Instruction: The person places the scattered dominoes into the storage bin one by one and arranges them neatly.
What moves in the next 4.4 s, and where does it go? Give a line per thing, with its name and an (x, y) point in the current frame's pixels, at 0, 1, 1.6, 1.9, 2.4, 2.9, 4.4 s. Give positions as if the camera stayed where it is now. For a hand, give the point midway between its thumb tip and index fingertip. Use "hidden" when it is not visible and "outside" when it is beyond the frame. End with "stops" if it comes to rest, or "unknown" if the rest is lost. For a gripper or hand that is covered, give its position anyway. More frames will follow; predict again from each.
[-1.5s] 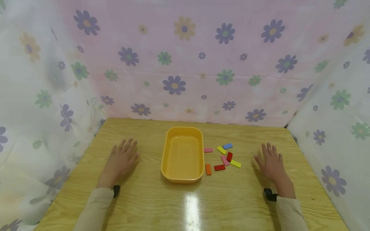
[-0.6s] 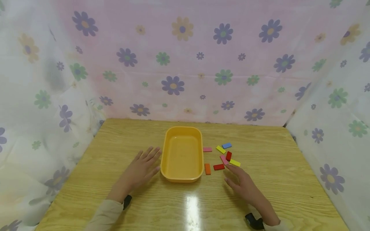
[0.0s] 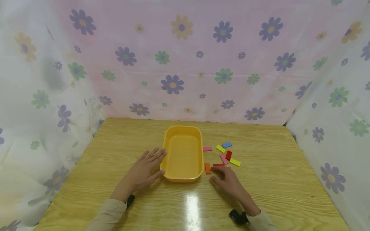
orange domino: (208, 168) (209, 168) (209, 167) (210, 167) (210, 167) (212, 166) (196, 139)
right hand: (207, 173) (208, 170) (206, 168) (209, 168) (209, 168) (212, 169) (196, 141)

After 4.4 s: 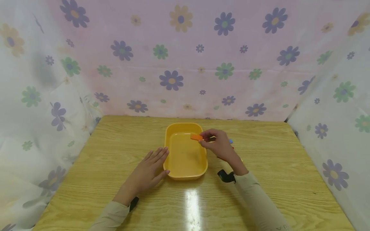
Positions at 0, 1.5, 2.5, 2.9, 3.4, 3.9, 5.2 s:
orange domino: (197, 137) (180, 136) stops
right hand: (196, 139) (179, 138) (179, 139) (179, 139) (180, 138) (181, 134) (212, 159)

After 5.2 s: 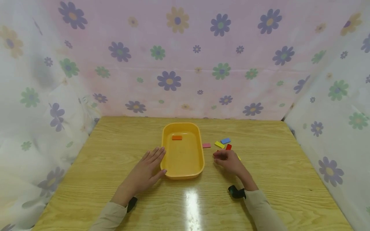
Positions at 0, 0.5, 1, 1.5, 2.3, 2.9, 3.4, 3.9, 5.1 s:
pink domino: (206, 146) (206, 146) (206, 145) (206, 146) (207, 145) (208, 144) (208, 145) (200, 148) (176, 133)
right hand: (210, 158) (209, 148) (204, 145) (204, 146) (206, 146) (207, 146) (206, 147) (199, 150) (175, 134)

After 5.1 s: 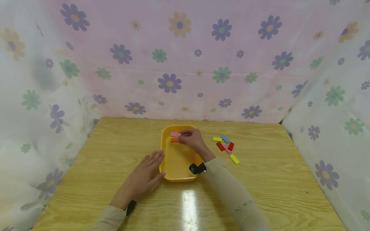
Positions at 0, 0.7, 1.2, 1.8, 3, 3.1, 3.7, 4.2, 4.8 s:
pink domino: (176, 135) (176, 145) stops
right hand: (175, 136) (174, 146) (175, 147) (175, 146) (175, 148) (175, 148) (178, 140) (212, 143) (233, 157)

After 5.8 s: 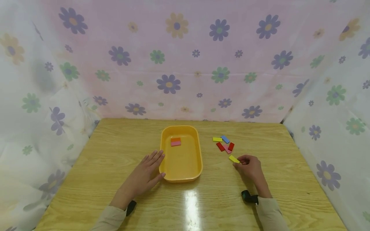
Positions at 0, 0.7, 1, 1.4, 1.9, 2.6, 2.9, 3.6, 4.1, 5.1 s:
yellow domino: (234, 160) (225, 156) (214, 157) (201, 154) (190, 145) (183, 132) (181, 131) (177, 132) (175, 133) (177, 148)
right hand: (232, 162) (223, 159) (212, 159) (200, 156) (189, 147) (181, 134) (179, 132) (175, 133) (174, 134) (174, 150)

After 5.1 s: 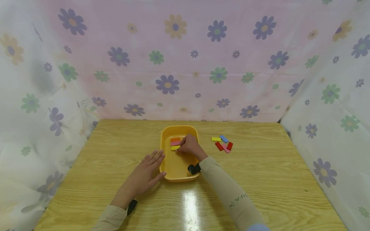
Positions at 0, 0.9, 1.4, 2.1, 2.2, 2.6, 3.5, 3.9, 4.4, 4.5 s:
right hand: (174, 150) (175, 151) (175, 151) (175, 151) (175, 151) (176, 150) (179, 143) (196, 138) (226, 147) (227, 148)

